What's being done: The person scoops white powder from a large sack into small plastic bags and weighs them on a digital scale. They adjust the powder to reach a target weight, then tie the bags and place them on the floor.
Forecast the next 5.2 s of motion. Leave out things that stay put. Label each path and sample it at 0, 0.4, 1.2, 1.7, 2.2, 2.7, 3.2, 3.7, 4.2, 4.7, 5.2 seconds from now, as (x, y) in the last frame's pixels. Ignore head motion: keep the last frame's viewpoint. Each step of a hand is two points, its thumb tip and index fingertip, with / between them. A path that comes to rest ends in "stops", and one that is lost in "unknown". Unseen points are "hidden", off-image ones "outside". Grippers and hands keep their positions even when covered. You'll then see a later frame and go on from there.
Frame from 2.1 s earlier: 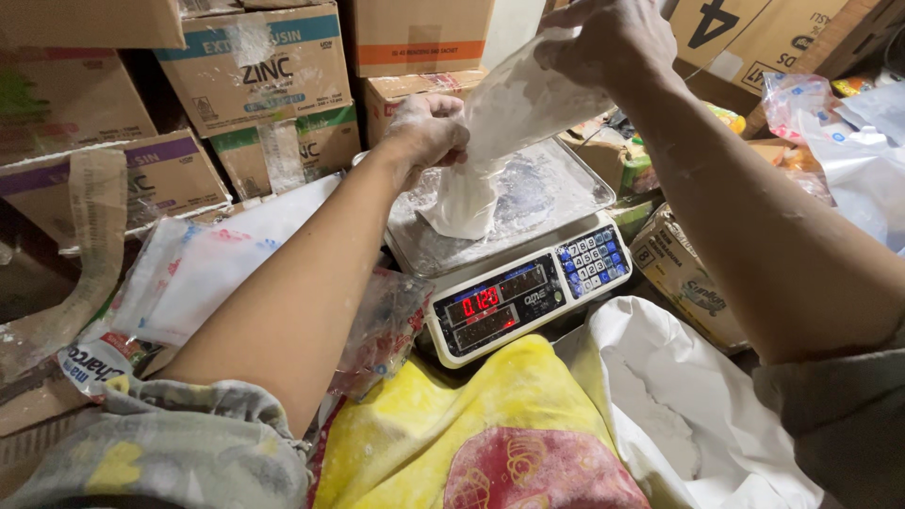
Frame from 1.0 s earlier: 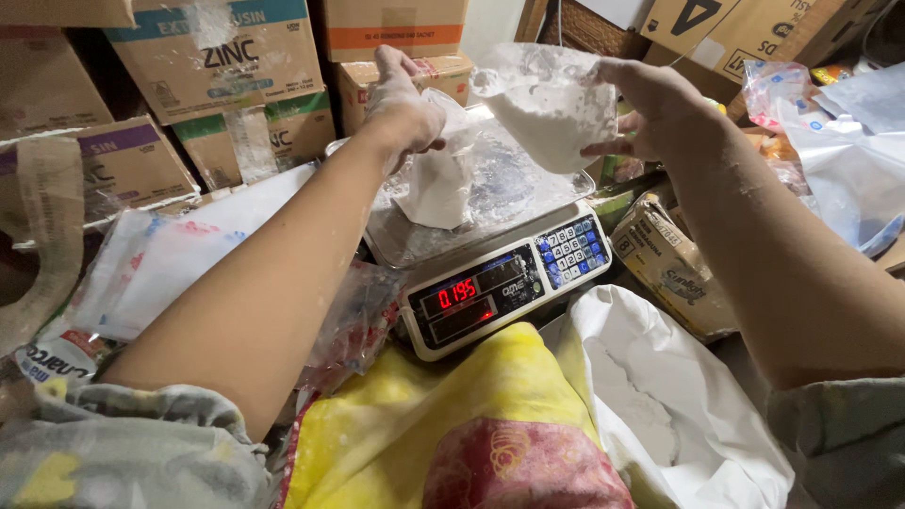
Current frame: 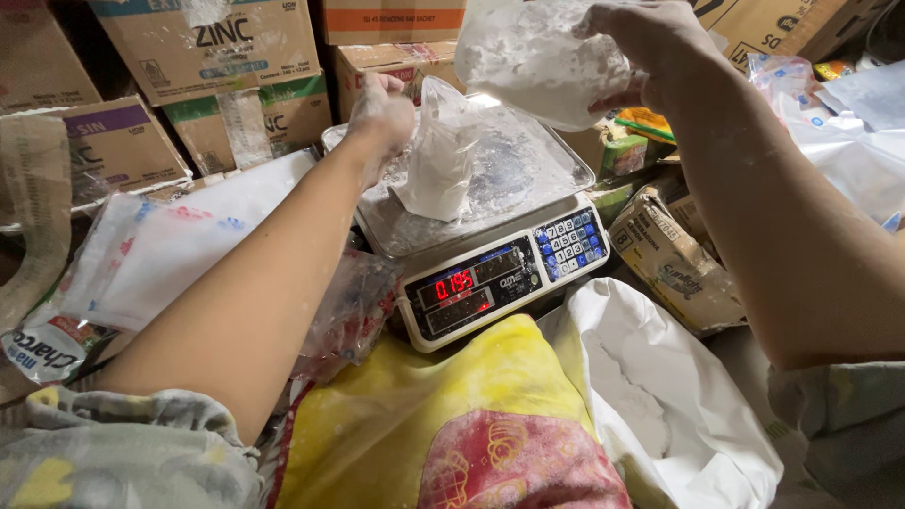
clear plastic scoop: (542, 64) (515, 73) (495, 72) (533, 80) (545, 90) (507, 72) (505, 68) (523, 70) (538, 88) (547, 91) (553, 92)
small clear bag of white powder: (441, 158) (435, 172) (436, 182) (438, 170) (441, 162) (436, 177) (437, 179) (439, 179) (440, 171) stops
left hand: (410, 103)/(402, 81) (468, 179)/(408, 50) (490, 161)/(416, 37) (486, 161)/(413, 39) (447, 171)/(401, 64) (478, 161)/(421, 54) (483, 159)/(445, 84) (481, 162)/(436, 69) (488, 142)/(419, 46) (419, 71)/(392, 63) (409, 69)/(407, 71)
right hand: (580, 30)/(597, 21) (537, 31)/(557, 1) (508, 33)/outside (570, 42)/(577, 36) (587, 57)/(597, 59) (538, 31)/outside (534, 32)/outside (557, 28)/outside (586, 52)/(587, 66) (596, 58)/(600, 63) (600, 62)/(618, 60)

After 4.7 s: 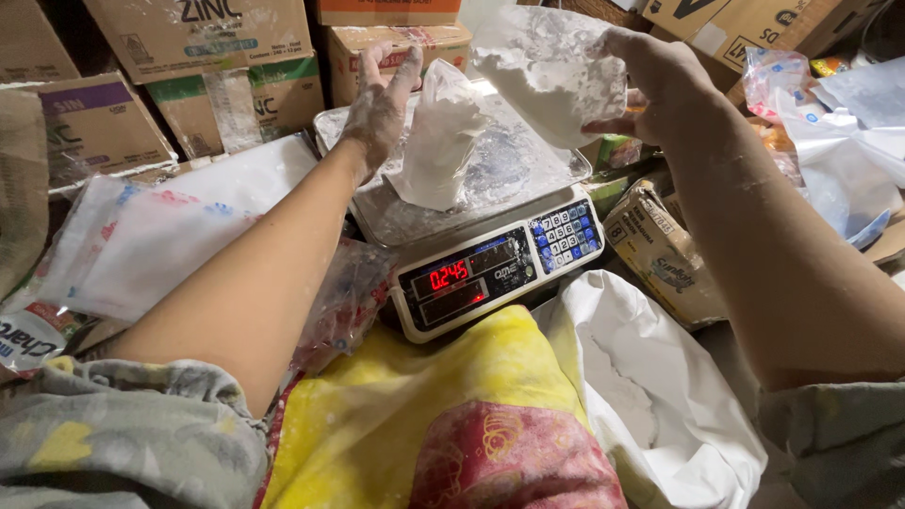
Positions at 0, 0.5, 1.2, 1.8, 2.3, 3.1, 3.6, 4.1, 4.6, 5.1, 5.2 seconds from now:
clear plastic scoop: (552, 75) (558, 76) (558, 76) (243, 55) (267, 202) (226, 149) stops
small clear bag of white powder: (438, 144) (438, 144) (438, 144) (438, 144) (438, 144) (438, 144) (442, 145) (441, 145) (456, 126) (440, 148) (440, 148)
left hand: (418, 51)/(389, 42) (408, 49)/(404, 52) (400, 13)/(408, 29) (164, 28)/(213, 57) (188, 147)/(220, 152) (281, 52)/(280, 42) (441, 65)/(393, 55) (451, 72)/(450, 80) (434, 25)/(417, 12) (441, 69)/(390, 36) (440, 67)/(397, 41)
right hand: (600, 43)/(603, 50) (604, 48)/(621, 48) (605, 46)/(604, 64) (327, 107)/(308, 54) (313, 212)/(311, 217) (425, 90)/(412, 79) (488, 86)/(488, 89) (488, 91)/(487, 100) (509, 49)/(499, 32) (478, 79)/(477, 78) (475, 94)/(471, 85)

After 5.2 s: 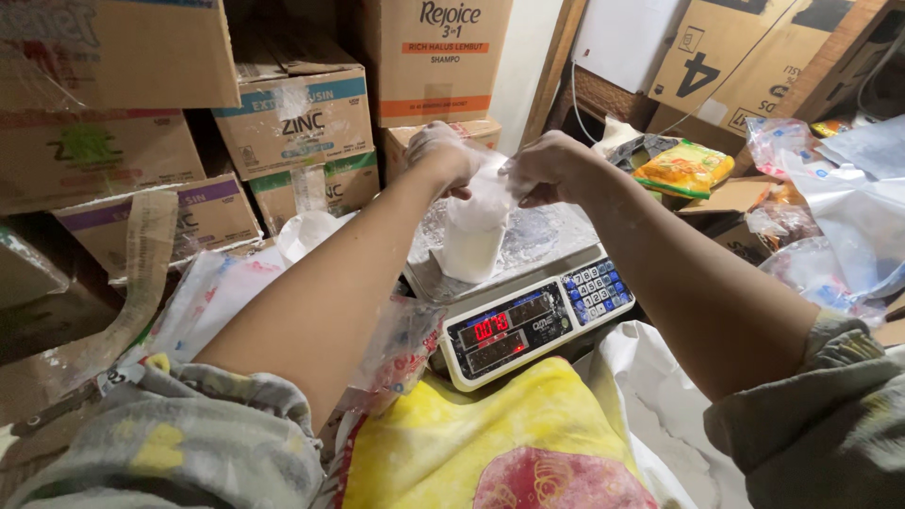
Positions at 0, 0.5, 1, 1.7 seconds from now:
small clear bag of white powder: (477, 223) (486, 217) (488, 198) (484, 215)
left hand: (474, 159)/(438, 141) (462, 153)/(437, 117) (473, 121)/(444, 109) (456, 141)/(430, 110)
right hand: (504, 178)/(501, 170) (540, 166)/(537, 168) (537, 130)/(531, 123) (534, 131)/(519, 127)

